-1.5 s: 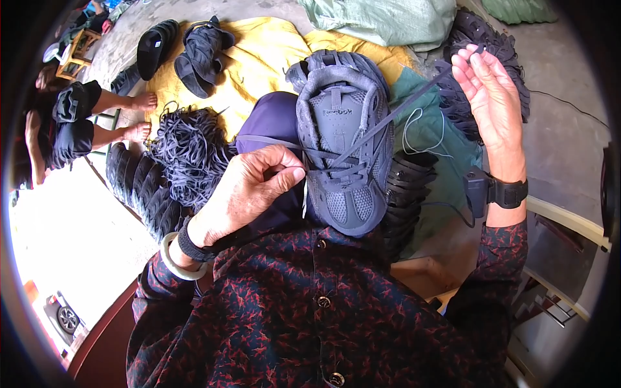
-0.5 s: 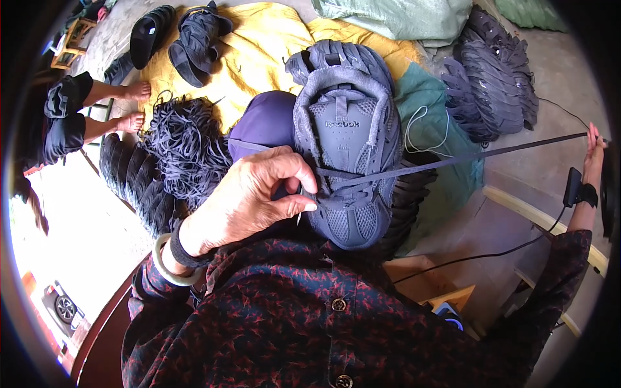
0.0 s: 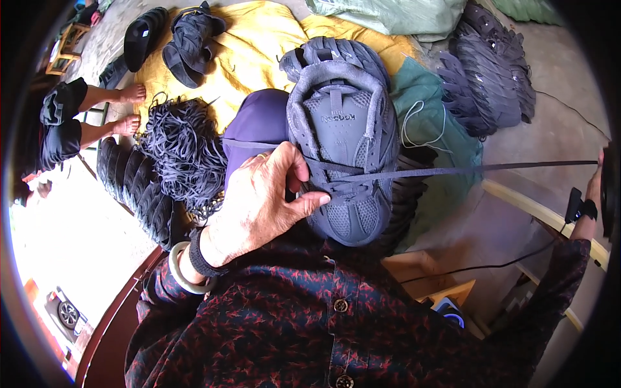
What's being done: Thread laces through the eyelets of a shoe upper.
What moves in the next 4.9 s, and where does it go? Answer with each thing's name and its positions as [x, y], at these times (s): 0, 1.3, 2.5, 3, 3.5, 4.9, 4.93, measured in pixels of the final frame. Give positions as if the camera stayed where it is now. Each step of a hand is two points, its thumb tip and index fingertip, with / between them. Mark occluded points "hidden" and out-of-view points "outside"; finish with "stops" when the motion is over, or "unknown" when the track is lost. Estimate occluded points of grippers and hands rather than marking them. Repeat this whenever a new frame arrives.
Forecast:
flat grey shoelace: [374, 177] [342, 175] [364, 166] [332, 160] [323, 155] [347, 176] [347, 177]
left hand: [322, 199]/[296, 177] [271, 160]/[275, 155] [353, 169]/[359, 162] [243, 119]/[247, 108] [142, 136]/[142, 128] [289, 155]/[278, 162] [287, 156]/[276, 163]

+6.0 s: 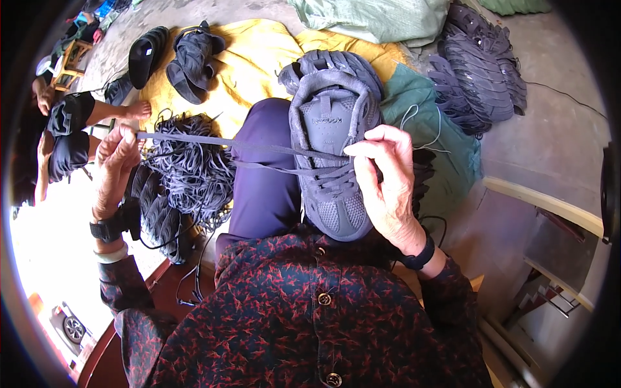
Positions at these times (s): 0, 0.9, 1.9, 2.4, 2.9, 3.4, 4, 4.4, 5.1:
flat grey shoelace: [306, 153] [321, 157] [326, 163] [296, 173] [252, 156] [281, 173] [289, 164] [318, 168] [319, 169]
left hand: [134, 134]/[140, 137] [288, 158]/[294, 136] [298, 168]/[296, 157] [230, 186]/[230, 191] [269, 259]/[260, 242] [221, 231]/[219, 223] [208, 222]/[209, 216] [310, 172]/[315, 157] [309, 175]/[306, 173]
right hand: [365, 156]/[354, 148] [356, 158]/[353, 148] [352, 157]/[357, 150] [334, 158]/[331, 152] [271, 215]/[241, 180] [337, 164]/[337, 162] [361, 154]/[349, 147] [329, 167]/[325, 157] [336, 168]/[347, 166]

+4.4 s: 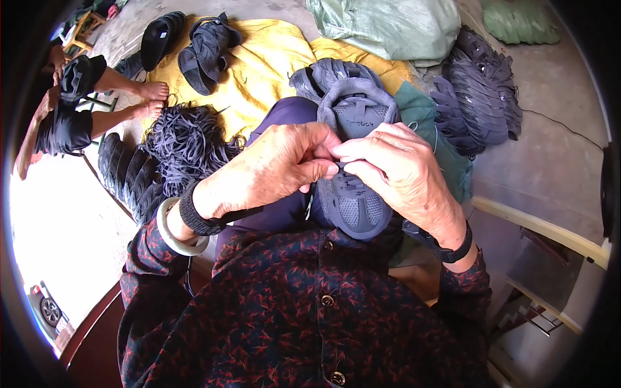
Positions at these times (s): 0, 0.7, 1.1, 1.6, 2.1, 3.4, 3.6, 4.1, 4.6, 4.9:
flat grey shoelace: [342, 165] [338, 167] [338, 169] [338, 174] [336, 175] [368, 160] [367, 158] [364, 158] [365, 178] [357, 184]
left hand: [334, 168]/[338, 155] [327, 172]/[323, 171] [328, 173]/[325, 171] [325, 177]/[322, 178] [324, 179]/[319, 179] [304, 163]/[304, 155] [310, 179]/[311, 167] [301, 179]/[299, 177] [327, 204]/[336, 177] [329, 192]/[333, 160]
right hand: [354, 164]/[352, 155] [355, 168]/[365, 167] [355, 169]/[363, 171] [356, 171]/[358, 170] [354, 170]/[359, 172] [511, 126]/[506, 119] [500, 124]/[491, 113] [499, 108]/[496, 98] [563, 153]/[565, 149] [580, 161]/[580, 158]

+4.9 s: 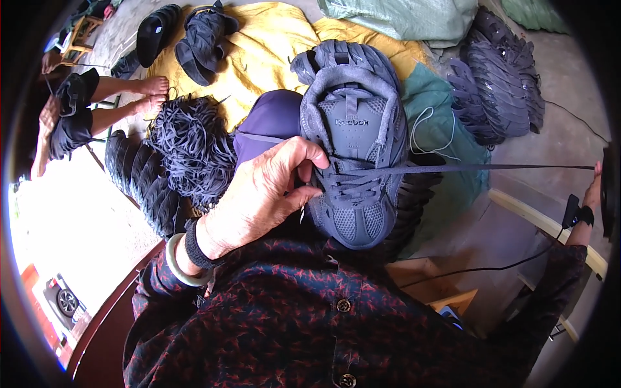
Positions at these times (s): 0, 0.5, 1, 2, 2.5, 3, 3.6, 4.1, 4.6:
grey Reebok shoe upper: [353, 158] [350, 161] [349, 161] [363, 166] [360, 165] [360, 169] [351, 165] stops
flat grey shoelace: [369, 172] [353, 172] [345, 169] [377, 170] [367, 172] [360, 180] [344, 164] [356, 175] [350, 177]
left hand: [317, 202]/[320, 167] [288, 166]/[288, 149] [245, 194]/[246, 192] [358, 156]/[369, 150] [361, 163]/[370, 152] [356, 157]/[363, 148] [324, 151]/[328, 138] [334, 162]/[332, 141] [338, 160]/[337, 142]
right hand: [600, 168]/[600, 164] [520, 117]/[519, 110] [397, 164]/[399, 162] [394, 169]/[404, 165] [381, 164]/[399, 153] [372, 164]/[379, 108] [360, 158]/[361, 147] [388, 162]/[389, 158] [379, 163]/[384, 162]

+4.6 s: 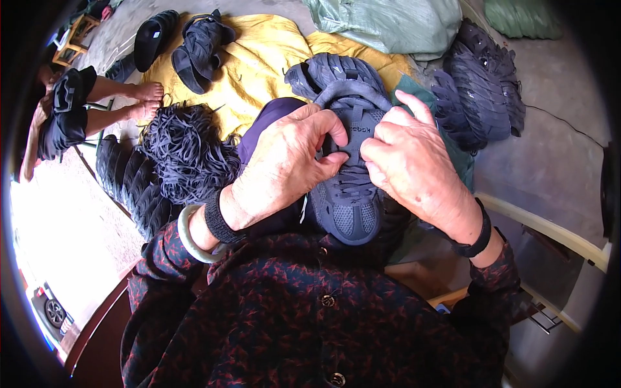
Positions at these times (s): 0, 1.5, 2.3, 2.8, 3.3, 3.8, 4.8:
flat grey shoelace: [351, 175] [353, 170] [329, 157] [346, 166] [352, 170] [363, 171] [366, 171]
left hand: [340, 160]/[339, 142] [338, 161]/[339, 151] [165, 137]/[164, 134] [298, 155]/[300, 137] [307, 158]/[304, 148] [320, 162]/[309, 164] [313, 159]/[301, 163]
right hand: [376, 161]/[381, 160] [362, 158]/[364, 147] [390, 151]/[388, 144] [380, 180]/[386, 172] [395, 179]/[392, 166] [433, 151]/[412, 144] [443, 174]/[448, 167]

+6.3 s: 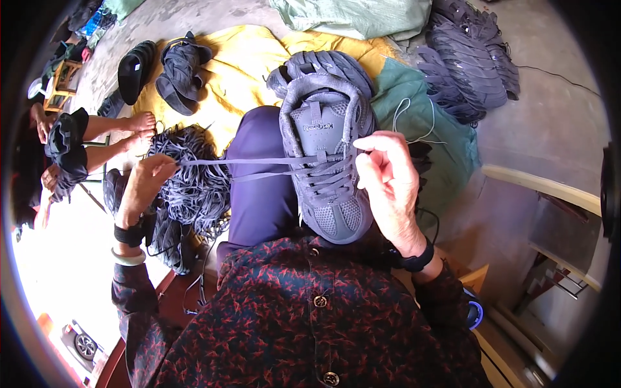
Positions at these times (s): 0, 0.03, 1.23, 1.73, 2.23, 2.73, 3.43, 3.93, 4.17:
grey Reebok shoe upper: [327, 158] [325, 158] [328, 159] [328, 158] [327, 160] [319, 157] [319, 170] stops
flat grey shoelace: [296, 161] [293, 161] [321, 172] [309, 161] [310, 164] [287, 167] [285, 147] stops
left hand: [169, 169]/[170, 167] [170, 169]/[171, 165] [302, 176]/[297, 184] [244, 137]/[257, 124] [285, 171]/[280, 175] [246, 179]/[246, 180] [265, 167]/[260, 164] stops
right hand: [356, 162]/[357, 145] [357, 159]/[359, 141] [348, 149]/[348, 143] [345, 142]/[345, 134] [350, 138]/[349, 134] [326, 137]/[324, 131] [315, 138]/[315, 133] [316, 132]/[317, 126] [318, 132]/[319, 126]

